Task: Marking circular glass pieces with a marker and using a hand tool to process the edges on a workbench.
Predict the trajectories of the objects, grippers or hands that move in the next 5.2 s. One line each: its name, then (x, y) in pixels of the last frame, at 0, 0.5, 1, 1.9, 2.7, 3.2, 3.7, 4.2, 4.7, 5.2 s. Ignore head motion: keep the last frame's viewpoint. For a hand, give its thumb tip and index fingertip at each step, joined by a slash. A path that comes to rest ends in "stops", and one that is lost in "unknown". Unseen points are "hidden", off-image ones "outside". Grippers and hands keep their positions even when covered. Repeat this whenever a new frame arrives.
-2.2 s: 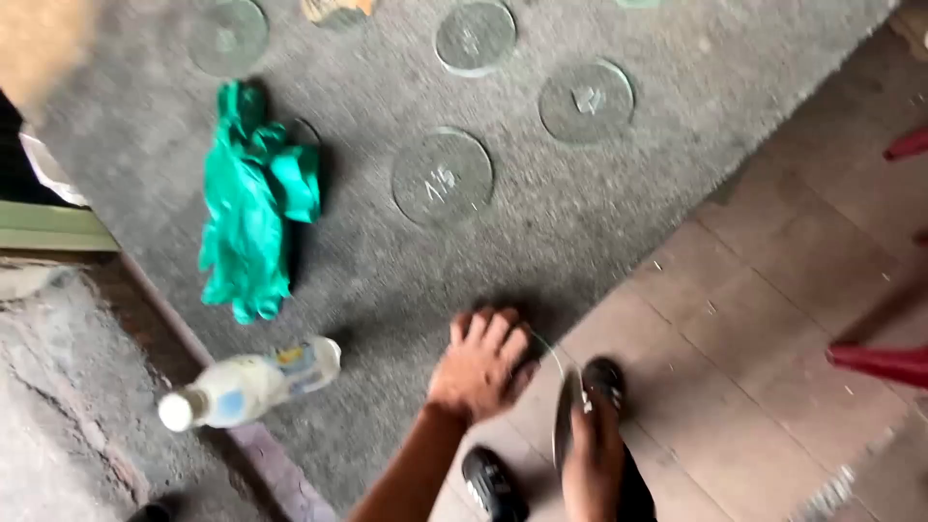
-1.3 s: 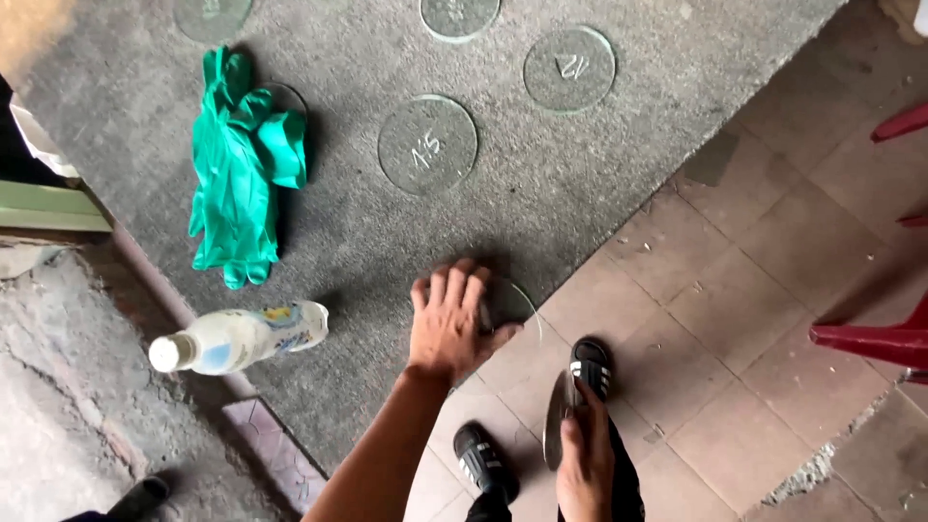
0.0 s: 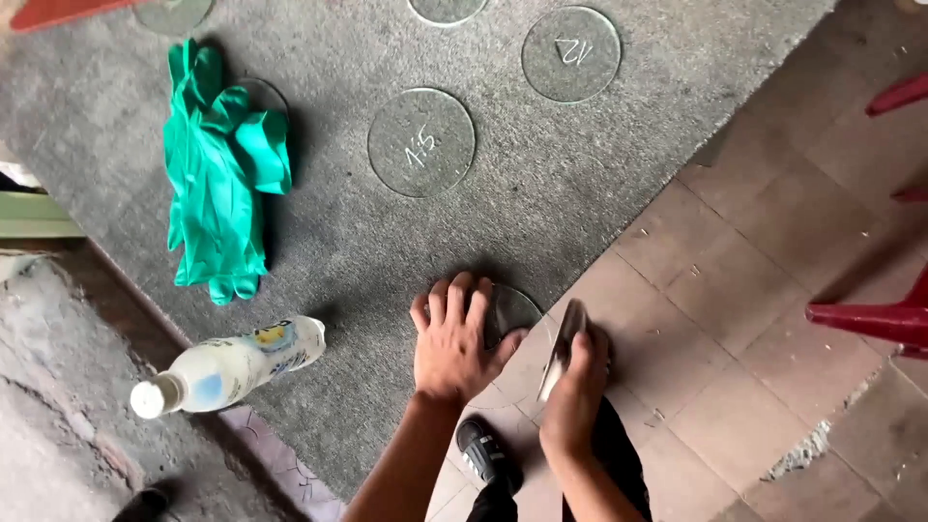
glass disc marked 16: (490, 342) (491, 341) (492, 345) (499, 351) (500, 354) (499, 353) (498, 354) (505, 368) (498, 353) (502, 350)
half-round grinding stone: (561, 351) (553, 372) (561, 378) (554, 389) (537, 414) (570, 358) (571, 349) (559, 423) (547, 414) (591, 346)
left hand: (525, 333)/(484, 282) (523, 334)/(486, 280) (525, 339)/(492, 283) (533, 356)/(522, 298) (535, 359)/(526, 306) (534, 357)/(525, 300) (535, 359)/(526, 302) (541, 368)/(533, 309) (535, 359)/(526, 301) (532, 354)/(524, 298)
right hand: (583, 339)/(573, 317) (576, 340)/(565, 326) (582, 347)/(584, 336) (566, 389)/(579, 363) (558, 413)/(551, 383) (591, 340)/(589, 323) (580, 340)/(591, 321) (563, 425)/(584, 399) (549, 398)/(573, 367) (633, 312)/(608, 314)

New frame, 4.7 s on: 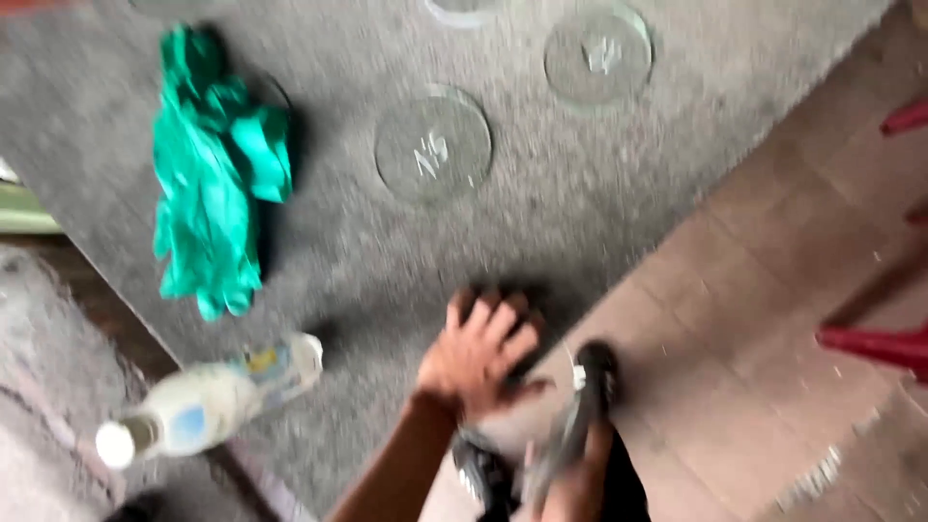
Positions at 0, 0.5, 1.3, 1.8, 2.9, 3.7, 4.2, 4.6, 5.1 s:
glass disc marked 16: (508, 380) (512, 377) (512, 380) (513, 380) (517, 381) (493, 351) (506, 380) stops
half-round grinding stone: (558, 447) (607, 374) (572, 459) (586, 380) (591, 421) (607, 442) (616, 454) (592, 420) (579, 436)
left hand: (547, 388)/(539, 324) (544, 381)/(537, 322) (548, 388)/(539, 327) (550, 387)/(541, 324) (545, 402)/(549, 345) (522, 377)/(548, 327) (530, 365)/(496, 309) (541, 372)/(511, 313) (545, 370)/(517, 316)
right hand: (562, 430)/(587, 396) (653, 340)/(625, 340) (586, 470)/(594, 425) (595, 379)/(611, 347) (589, 411)/(582, 384) unknown

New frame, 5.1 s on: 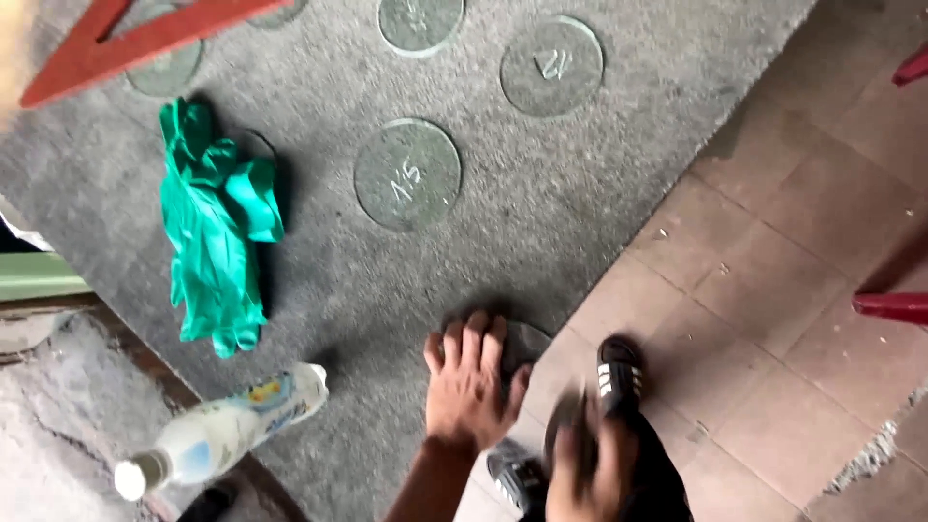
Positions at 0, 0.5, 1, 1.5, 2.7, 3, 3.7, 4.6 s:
glass disc marked 16: (497, 384) (493, 385) (496, 383) (497, 382) (495, 375) (493, 381) (472, 351) (511, 373)
half-round grinding stone: (568, 432) (577, 364) (569, 443) (587, 381) (583, 386) (575, 375) (652, 470) hidden
left hand: (530, 370)/(498, 321) (528, 369)/(498, 321) (527, 372)/(496, 321) (523, 372)/(494, 323) (521, 364)/(499, 319) (520, 363)/(498, 320) (479, 316)/(445, 301) (531, 365)/(505, 329)
right hand: (564, 426)/(586, 398) (586, 366)/(590, 343) (578, 427)/(593, 400) (590, 391)/(612, 359) (580, 390)/(598, 363) (579, 369)/(583, 348) (654, 479)/(658, 442) unknown

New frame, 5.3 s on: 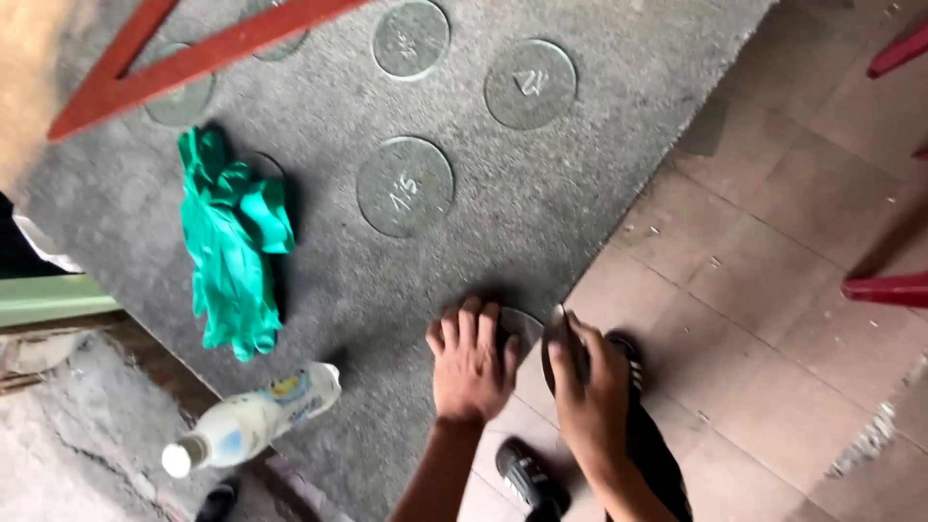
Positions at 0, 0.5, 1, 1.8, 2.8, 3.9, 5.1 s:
half-round grinding stone: (560, 351) (559, 401) (569, 382) (576, 352) (577, 402) (532, 440) (557, 380)
left hand: (515, 340)/(492, 306) (514, 339)/(493, 305) (513, 335)/(492, 302) (510, 334)/(492, 302) (512, 340)/(495, 305) (492, 334)/(473, 306) (483, 335)/(493, 302)
right hand: (555, 355)/(564, 329) (559, 391)/(575, 366) (577, 383)/(591, 360) (572, 365)/(585, 338) (579, 362)/(563, 374) (527, 422)/(537, 388) (545, 395)/(559, 359)

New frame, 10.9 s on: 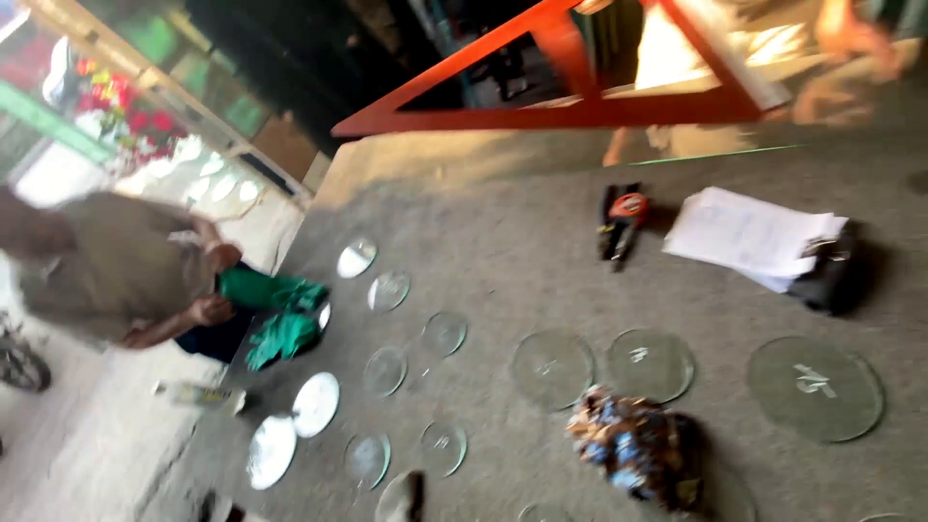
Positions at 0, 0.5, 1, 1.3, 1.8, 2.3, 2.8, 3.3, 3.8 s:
teal and white marker pen: hidden outside (346, 479) (300, 456) (262, 453) (256, 448) (260, 446) (253, 464) (264, 466)
small white pen cap: hidden hidden outside (222, 455) (243, 436) stops
right hand: (759, 475)/(795, 424) outside (338, 480)/(342, 477) (292, 453)/(297, 474) (253, 450)/(266, 450) (252, 442)/(258, 445) (256, 440)/(262, 445) (249, 458)/(255, 462) (261, 460)/(267, 463)

